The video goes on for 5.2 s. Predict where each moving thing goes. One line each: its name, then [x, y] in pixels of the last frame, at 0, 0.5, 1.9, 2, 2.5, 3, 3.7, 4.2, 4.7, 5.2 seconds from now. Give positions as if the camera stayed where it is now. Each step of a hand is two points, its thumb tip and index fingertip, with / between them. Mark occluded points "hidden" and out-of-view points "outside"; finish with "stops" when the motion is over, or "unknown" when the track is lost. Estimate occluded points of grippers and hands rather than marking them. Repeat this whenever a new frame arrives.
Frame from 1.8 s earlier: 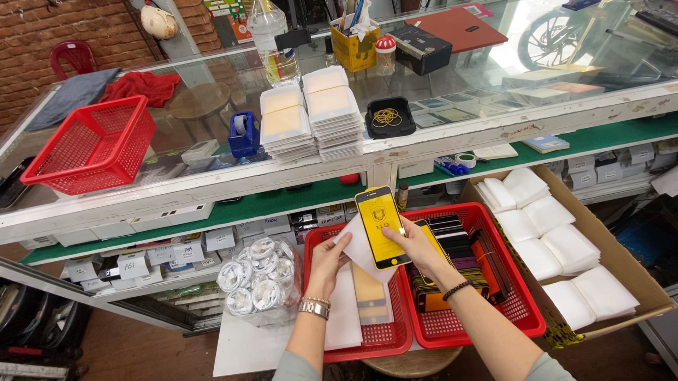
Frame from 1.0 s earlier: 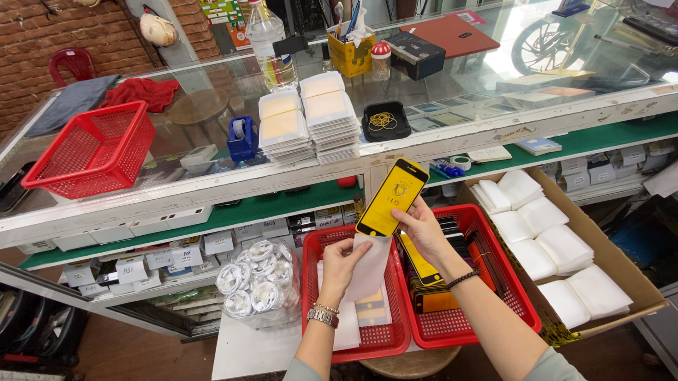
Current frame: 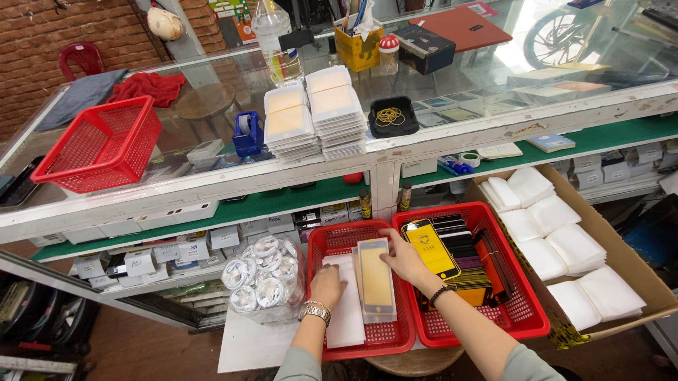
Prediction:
yellow screen protector: [375, 277] [377, 293] [377, 293] [377, 293] [377, 293] hidden hidden hidden hidden hidden
white paper sleeve: [375, 277] [377, 293] [377, 293] [377, 293] [377, 293] hidden hidden hidden hidden hidden
yellow screen protector: [431, 250] [426, 249] [407, 200] [403, 204] [391, 217] [371, 270] [375, 282] stops
white paper sleeve: [343, 305] [347, 301] [378, 263] [380, 264] [368, 273] [371, 271] [375, 282] stops
yellow screen protector: hidden hidden [427, 252] [427, 252] [427, 252] [427, 252] [429, 248] [431, 232] [382, 230] [385, 201]
white paper sleeve: hidden hidden [350, 319] [350, 319] [350, 319] [350, 319] [350, 319] [351, 294] [373, 264] [361, 274]
left hand: [346, 282]/[339, 269] [336, 279]/[338, 274] [392, 259]/[385, 249] [393, 259]/[384, 247] [379, 243]/[378, 242] [367, 229]/[368, 231] [344, 284]/[333, 260] [345, 271]/[340, 269] [351, 238]/[357, 240] [382, 254]/[372, 247]
right hand: [382, 257]/[382, 233] [421, 260]/[445, 235] [412, 206]/[409, 189] [409, 209]/[405, 192] [393, 223]/[390, 207] [377, 251]/[369, 226] [429, 262]/[446, 238] [433, 232]/[438, 226] [387, 230]/[383, 222] [391, 207]/[390, 186]

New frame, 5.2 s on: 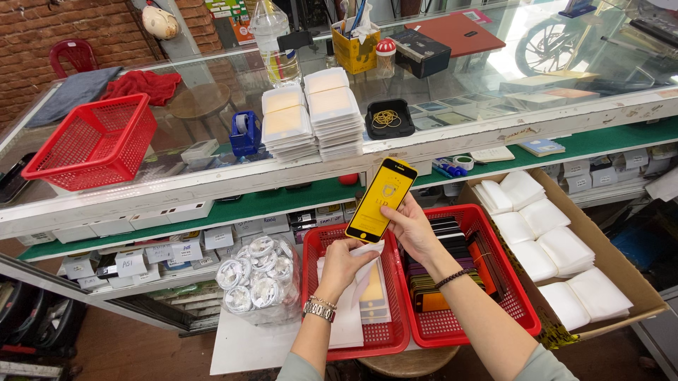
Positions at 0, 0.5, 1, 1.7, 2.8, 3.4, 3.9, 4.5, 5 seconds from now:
yellow screen protector: [381, 201] [384, 211] [376, 230] [373, 279] hidden hidden hidden hidden hidden
white paper sleeve: [360, 270] [359, 275] [365, 285] [377, 274] hidden hidden hidden hidden hidden
stack of sleeved screen protectors: [372, 295] [372, 295] [372, 295] [372, 295] [370, 270] [356, 228] [364, 244] [400, 234] [407, 235]
sleeved screen protector: hidden hidden hidden hidden hidden [371, 304] [371, 304] [365, 277] [372, 285]
left hand: [377, 255]/[367, 248] [369, 248]/[369, 244] [370, 257]/[372, 255] [348, 251]/[343, 250] [373, 276]/[341, 260] [367, 267]/[366, 255] [362, 241]/[356, 230] [385, 282]/[364, 262] [369, 270]/[347, 263]
right hand: [386, 208]/[386, 187] [388, 217]/[387, 199] [392, 200]/[394, 183] [377, 265]/[379, 228] [380, 294]/[383, 273] [379, 247]/[377, 224] [373, 259]/[376, 249] [412, 247]/[406, 240] [412, 248]/[407, 241]

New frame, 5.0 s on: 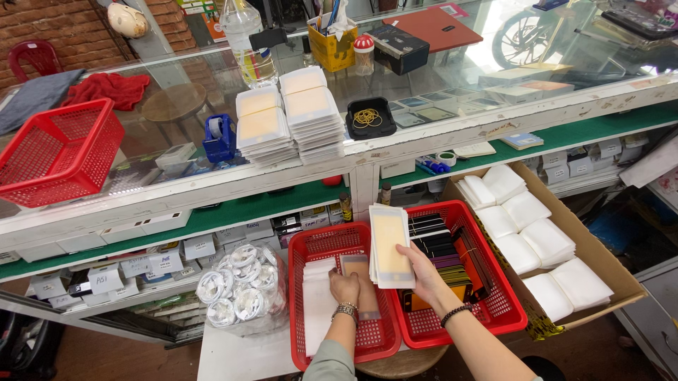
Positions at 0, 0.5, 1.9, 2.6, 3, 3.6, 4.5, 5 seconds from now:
stack of sleeved screen protectors: [391, 247] [351, 252] [350, 238] [360, 242] [349, 243] [344, 240] [290, 209] [237, 162]
blue tape dispenser: [219, 139] [219, 139] [219, 139] [219, 139] [219, 139] [219, 139] [229, 139] [203, 155]
yellow rubber band: hidden hidden hidden [367, 219] [375, 231] [342, 234] [305, 207] [250, 160]
left hand: [358, 270]/[336, 264] [343, 231]/[340, 221] [336, 233]/[348, 226] [348, 237]/[356, 227] [344, 237]/[346, 227] [336, 232]/[330, 222] [251, 153]/[218, 151] [223, 170]/[195, 171]
right hand: [400, 247]/[394, 239] [360, 252]/[359, 238] [367, 139]/[368, 127] [361, 223]/[359, 212] [399, 186]/[380, 194] [359, 227]/[356, 220] [325, 213]/[315, 204] [263, 174]/[257, 170]

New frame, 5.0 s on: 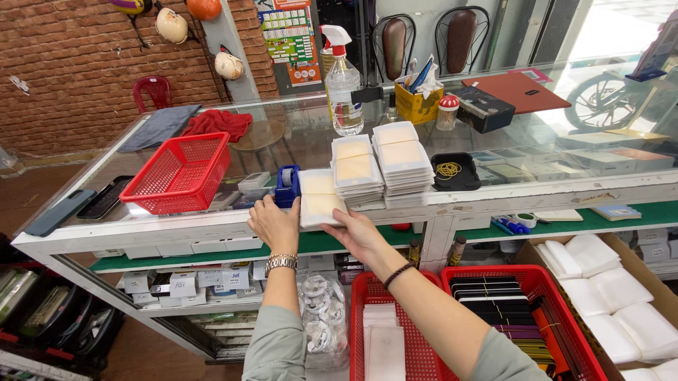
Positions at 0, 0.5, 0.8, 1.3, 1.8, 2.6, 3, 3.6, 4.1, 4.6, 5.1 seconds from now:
stack of sleeved screen protectors: [321, 197] [321, 190] [319, 181] stops
yellow rubber band: [321, 194] [319, 188] [316, 178] [309, 176] hidden hidden hidden hidden hidden hidden hidden
bundle of yellow screen protectors: [524, 348] [524, 348] [524, 348] [524, 348] [524, 348] [522, 366] [521, 335] [486, 315] [485, 336] [496, 336] [474, 314]
yellow rubber band: hidden hidden hidden hidden hidden [490, 345] [488, 327] [458, 308] [463, 288] stops
left hand: [297, 200]/[273, 198] [322, 224]/[319, 209] [317, 206]/[315, 195] [395, 334]/[377, 315] [424, 318]/[411, 290] [464, 349]/[460, 349] [433, 292]/[427, 285] [463, 326]/[463, 309] [452, 338]/[462, 342] [433, 278]/[453, 318] [449, 304]/[442, 294]
right hand: [335, 210]/[328, 205] [335, 207]/[333, 200] [340, 234]/[331, 231] [408, 276]/[401, 275] [486, 366]/[481, 329] outside/[497, 364] [490, 324]/[509, 326] [462, 315]/[466, 312] [505, 255]/[493, 245] [474, 328]/[464, 319] [468, 308]/[490, 282]

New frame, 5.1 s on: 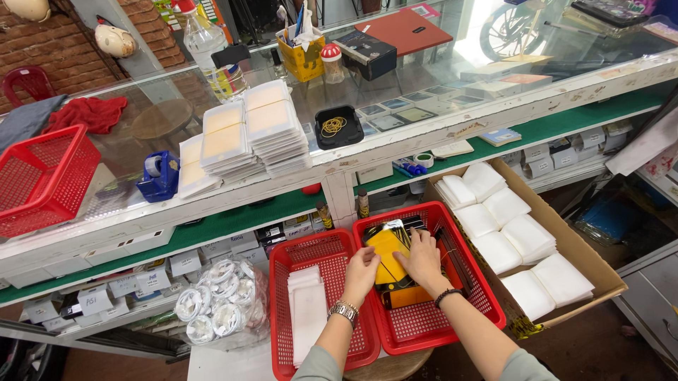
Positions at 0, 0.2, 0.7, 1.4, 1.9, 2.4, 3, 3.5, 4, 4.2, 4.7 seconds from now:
yellow rubber band: [388, 235] [388, 235] [377, 227] [335, 126] hidden hidden hidden hidden hidden hidden hidden
yellow screen protector: hidden hidden [393, 257] [393, 257] [402, 246] [392, 238] [342, 259] [360, 215] [342, 238] [339, 240] [340, 272]
white paper sleeve: [307, 321] [307, 321] [307, 321] [307, 321] [307, 321] [313, 325] [314, 290] [328, 287] [326, 292] [330, 292] [334, 286]
left hand: [379, 252]/[373, 244] [379, 255]/[380, 249] [371, 226]/[372, 228] [343, 140]/[327, 119] [328, 273]/[319, 272] [322, 294]/[318, 287] [318, 256]/[319, 252] [347, 270]/[343, 268] [336, 265]/[342, 263] [336, 262]/[342, 262] [330, 264]/[329, 260]
right hand: [397, 251]/[413, 223] [407, 231]/[405, 233] [396, 216]/[385, 215] [391, 264]/[403, 244] [403, 252]/[414, 247] [394, 238]/[398, 235] [345, 268]/[341, 251] [362, 227]/[359, 213] [349, 239]/[347, 222] [355, 211]/[349, 199] [351, 267]/[361, 227]

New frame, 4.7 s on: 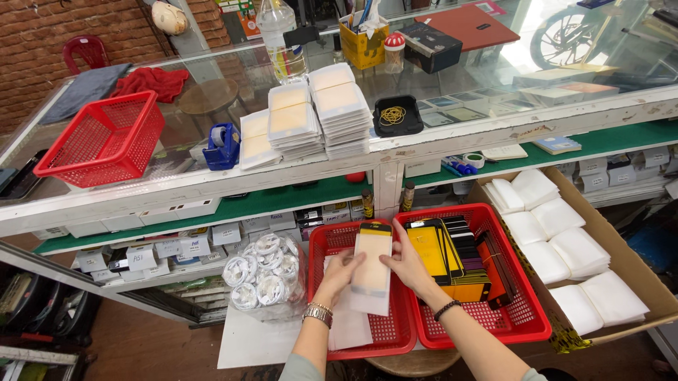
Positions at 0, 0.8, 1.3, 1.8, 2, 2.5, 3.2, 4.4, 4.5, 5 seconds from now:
yellow screen protector: [373, 261] [366, 252] [374, 274] [377, 275] [377, 275] [377, 275] hidden hidden hidden hidden
white paper sleeve: [371, 273] [366, 252] [374, 274] [377, 275] [377, 275] [377, 275] hidden hidden hidden hidden
yellow screen protector: [428, 250] [428, 250] [428, 250] [430, 248] [450, 235] [401, 208] [392, 221] [371, 277] stops
white paper sleeve: [350, 323] [350, 323] [347, 303] [361, 288] [361, 282] [369, 268] [365, 281] [371, 277] stops
yellow screen protector: hidden hidden hidden hidden [425, 260] [425, 260] [425, 260] [421, 253] [423, 253] [428, 216]
white paper sleeve: hidden hidden hidden hidden [349, 328] [349, 328] [349, 328] [345, 303] [345, 299] [361, 262]
left hand: [360, 253]/[358, 249] [360, 242]/[363, 236] [339, 289]/[338, 271] [350, 266]/[345, 263] [353, 258]/[353, 259] [381, 257]/[379, 254] [375, 252]/[375, 250] [343, 288]/[328, 264] [347, 278]/[334, 267] [363, 252]/[362, 253]
right hand: [381, 259]/[395, 221] [375, 262]/[373, 244] [383, 266]/[385, 240] [424, 252]/[447, 237] [446, 234]/[457, 229] [404, 214]/[402, 202] [392, 230]/[391, 214] [413, 251]/[430, 228] [419, 254]/[444, 234] [432, 214]/[437, 205]

